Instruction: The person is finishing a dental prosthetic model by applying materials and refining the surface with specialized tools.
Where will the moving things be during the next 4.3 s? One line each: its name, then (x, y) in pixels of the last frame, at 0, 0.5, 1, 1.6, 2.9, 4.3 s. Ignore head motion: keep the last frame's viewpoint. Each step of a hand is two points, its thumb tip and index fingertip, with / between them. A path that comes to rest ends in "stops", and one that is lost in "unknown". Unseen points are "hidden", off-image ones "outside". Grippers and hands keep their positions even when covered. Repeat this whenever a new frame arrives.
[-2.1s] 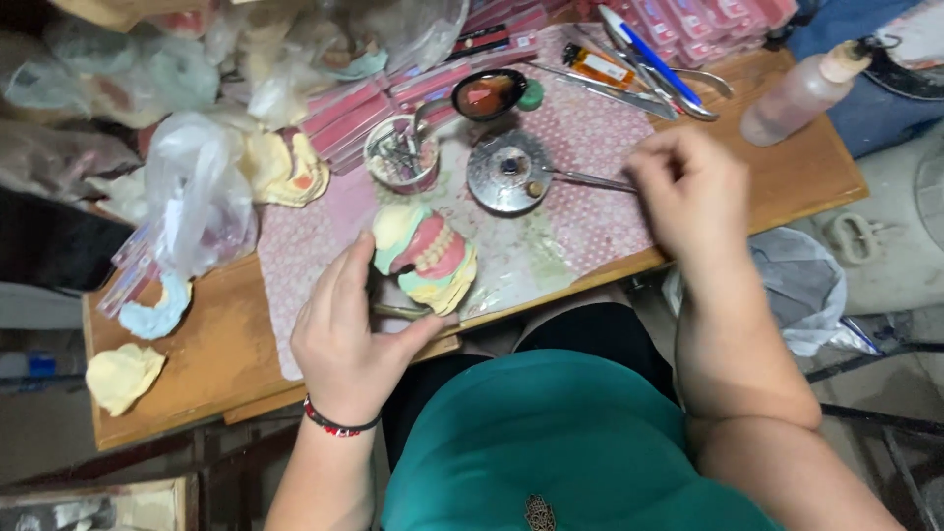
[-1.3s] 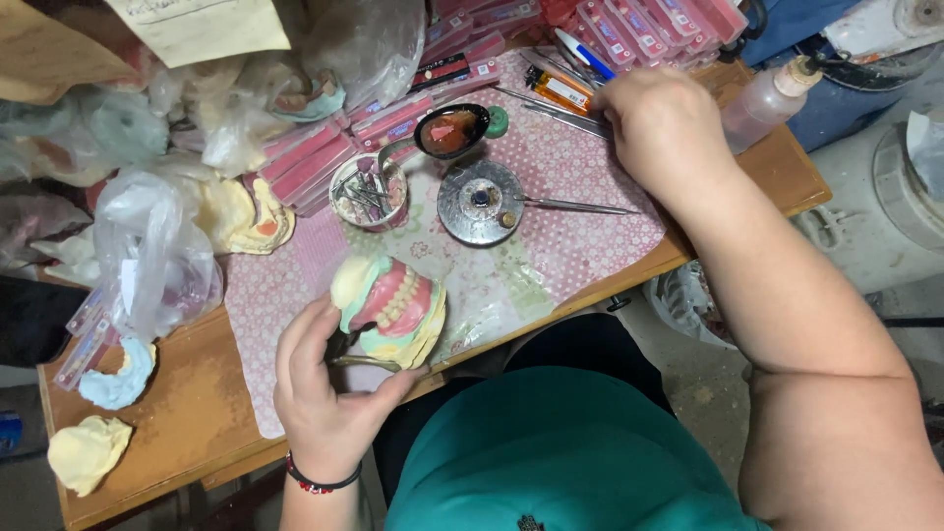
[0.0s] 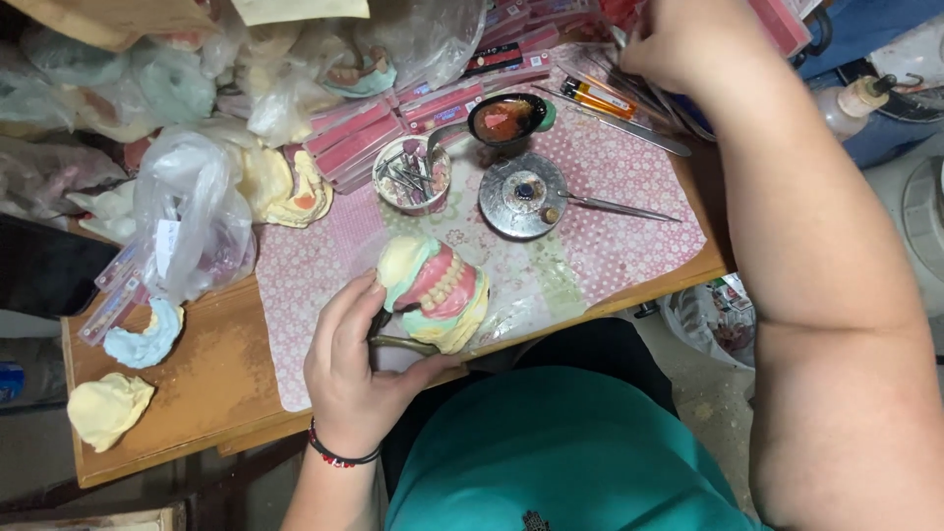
denture model on articulator: (434, 294) (436, 291) (431, 293) (433, 295) (400, 297) (406, 296)
long double-ended metal wax spatula: hidden (654, 112) (679, 254) hidden (515, 394) (531, 403)
slim pointed metal carver: (619, 209) (619, 209) (619, 209) (611, 169) (584, 186) (584, 186)
left hand: (457, 352)/(377, 287) (465, 360)/(380, 294) (461, 359)/(377, 296) (463, 361)/(380, 299) (420, 384)/(373, 301) (448, 365)/(374, 303)
right hand: (631, 59)/(660, 46) (667, 142)/(674, 144) (636, 246)/(636, 229) (642, 238)/(627, 202) (436, 337)/(456, 346) (449, 350)/(460, 352)

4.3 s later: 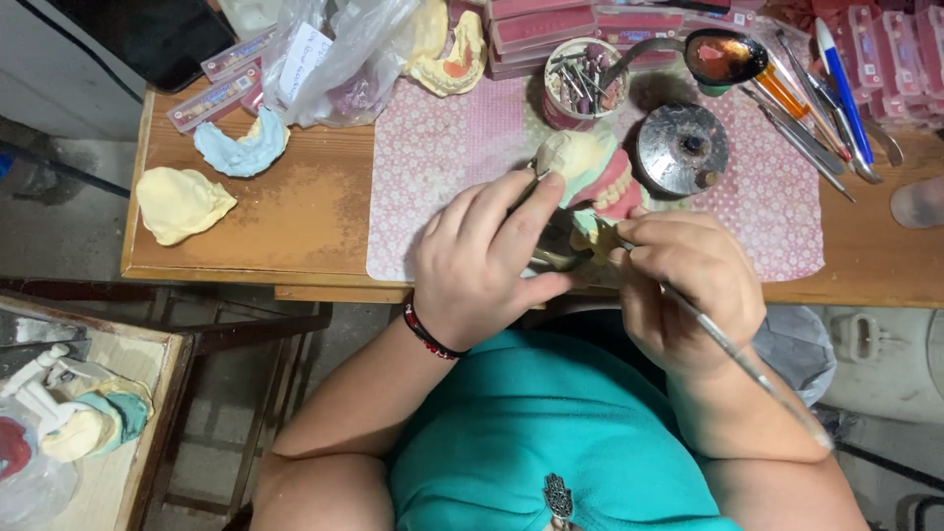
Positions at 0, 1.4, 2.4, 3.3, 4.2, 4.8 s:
denture model on articulator: (588, 187) (607, 192) (611, 190) (602, 205) (588, 208) (576, 206)
long double-ended metal wax spatula: (714, 332) (689, 339) (716, 327) (871, 20) (901, 40) (796, 247)
left hand: (593, 276)/(556, 181) (583, 275)/(605, 197) (622, 275)/(604, 193) (582, 281)/(557, 175) (567, 287)/(537, 169) (552, 268)/(530, 166)
right hand: (625, 255)/(641, 260) (638, 258)/(648, 269) (645, 256)/(662, 261) (819, 26)/(818, 37) (865, 34)/(860, 35) (688, 218)/(724, 218)

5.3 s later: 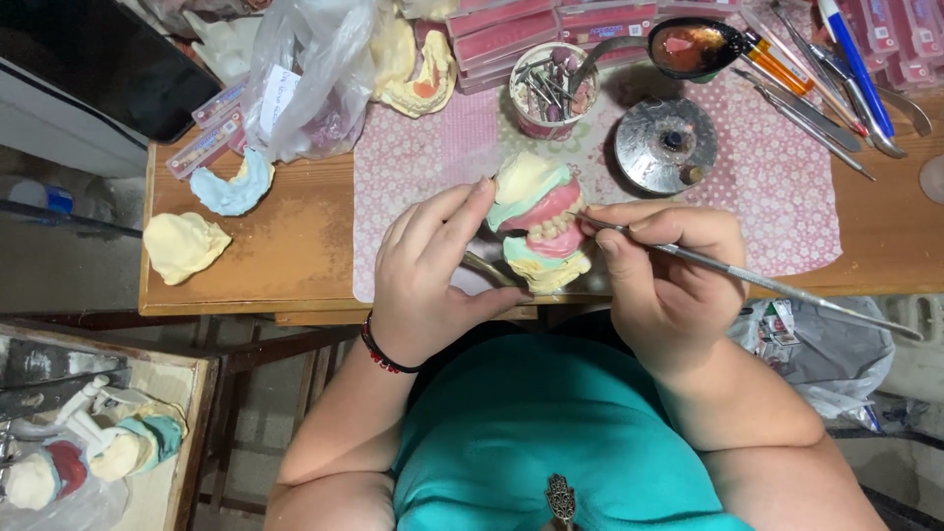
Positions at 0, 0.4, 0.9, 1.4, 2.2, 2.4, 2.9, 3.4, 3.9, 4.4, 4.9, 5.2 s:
long double-ended metal wax spatula: (745, 276) (736, 292) (729, 299) (741, 287) (767, 228) (766, 224) (774, 215) (770, 232) (774, 213) (768, 182) (905, 40) outside
right hand: (610, 233)/(645, 233) (601, 235)/(633, 236) (593, 241)/(622, 244) (606, 234)/(632, 238) (620, 221)/(655, 214) (619, 212)/(653, 206) (623, 214)/(658, 209) (622, 215)/(651, 211) (625, 206)/(655, 203) (629, 194)/(664, 187) (798, 49)/(842, 42) (783, 17)/(810, 8)

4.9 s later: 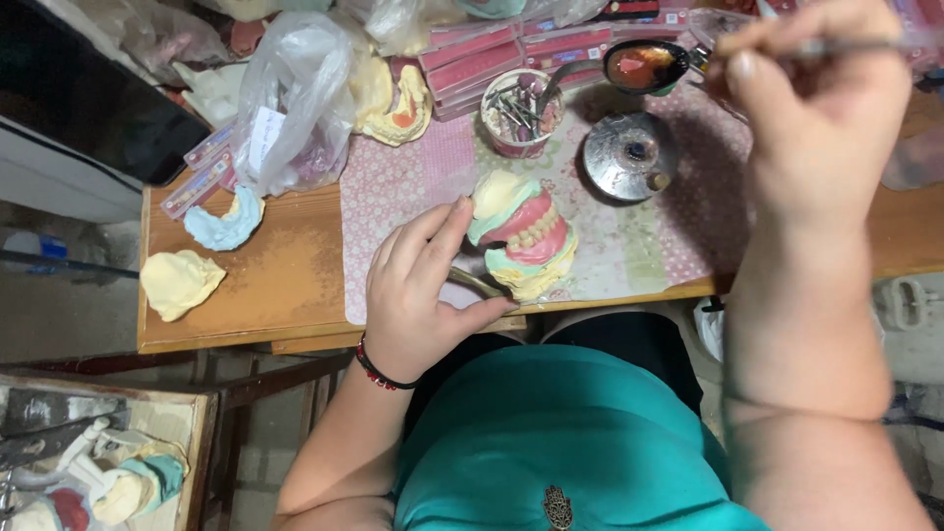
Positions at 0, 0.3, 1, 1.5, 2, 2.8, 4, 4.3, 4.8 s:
denture model on articulator: (524, 236) (523, 235) (524, 234) (510, 225) (509, 224) (508, 226) (519, 234) (527, 235) (528, 235)
long double-ended metal wax spatula: (819, 49) (772, 1) (814, 22) (669, 300) (637, 335) (657, 316) (748, 228) (801, 17) (784, 2)
left hand: (516, 295)/(465, 208) (516, 299)/(465, 208) (521, 297)/(468, 205) (525, 305)/(461, 208) (521, 307)/(461, 210) (520, 309)/(461, 210) (524, 311)/(465, 213) (534, 306)/(469, 215) (536, 306)/(470, 215)
right hand: (730, 62)/(765, 54) (717, 34)/(738, 25) (748, 34)/(753, 40) (559, 260)/(587, 261) (546, 283)/(551, 278) (545, 264)/(568, 264) (628, 206)/(671, 202) (729, 42)/(765, 35) (740, 31)/(761, 19)

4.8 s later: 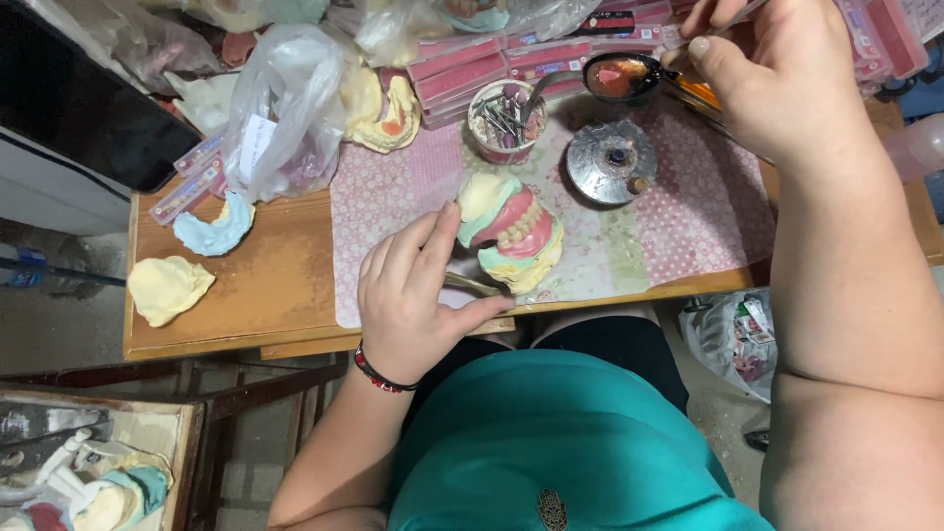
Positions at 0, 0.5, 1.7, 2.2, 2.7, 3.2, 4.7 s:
long double-ended metal wax spatula: (742, 15) hidden (607, 333) (596, 335) (634, 313) (605, 322) (602, 334)
left hand: (519, 301)/(454, 212) (503, 291)/(446, 215) (498, 297)/(446, 216) stops
right hand: (704, 42)/(722, 30) (723, 77)/(771, 79) (522, 284)/(546, 288) (519, 286)/(540, 286) (533, 280)/(559, 283) (526, 284)/(550, 286) (516, 291)/(546, 294)

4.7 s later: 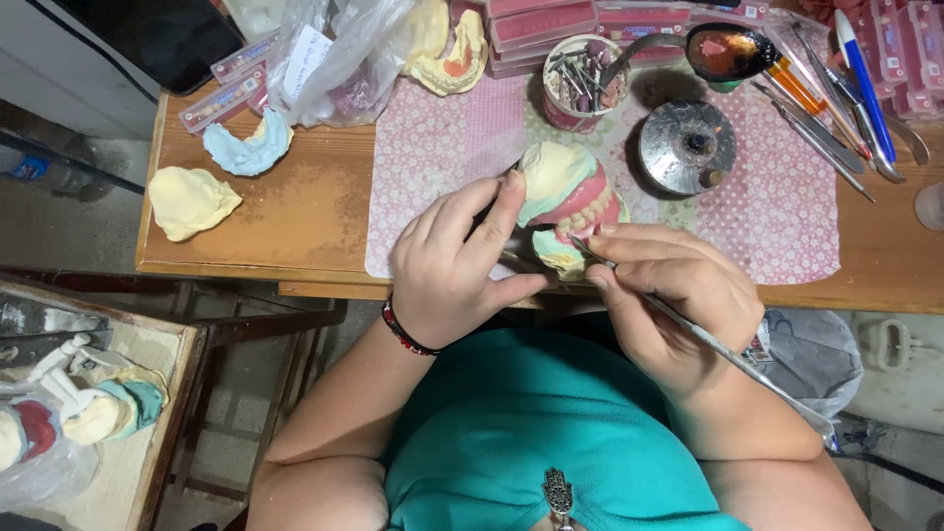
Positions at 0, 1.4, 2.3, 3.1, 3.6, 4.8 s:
denture model on articulator: (569, 204) (572, 214) (558, 217) (541, 221) (323, 147) (592, 238)
long double-ended metal wax spatula: (705, 338) (920, 23) (881, 0) (806, 153) (810, 169) (810, 169)
left hand: (556, 280)/(520, 181) (555, 272)/(514, 174) (510, 264)/(511, 168) (539, 265)/(487, 159) (412, 187)/(224, 134) (591, 295)/(558, 164)
right hand: (590, 272)/(625, 281) (818, 37)/(876, 18) (823, 10)/(834, 12) (826, 187)/(843, 177) (436, 345)/(425, 273) (916, 295)/outside

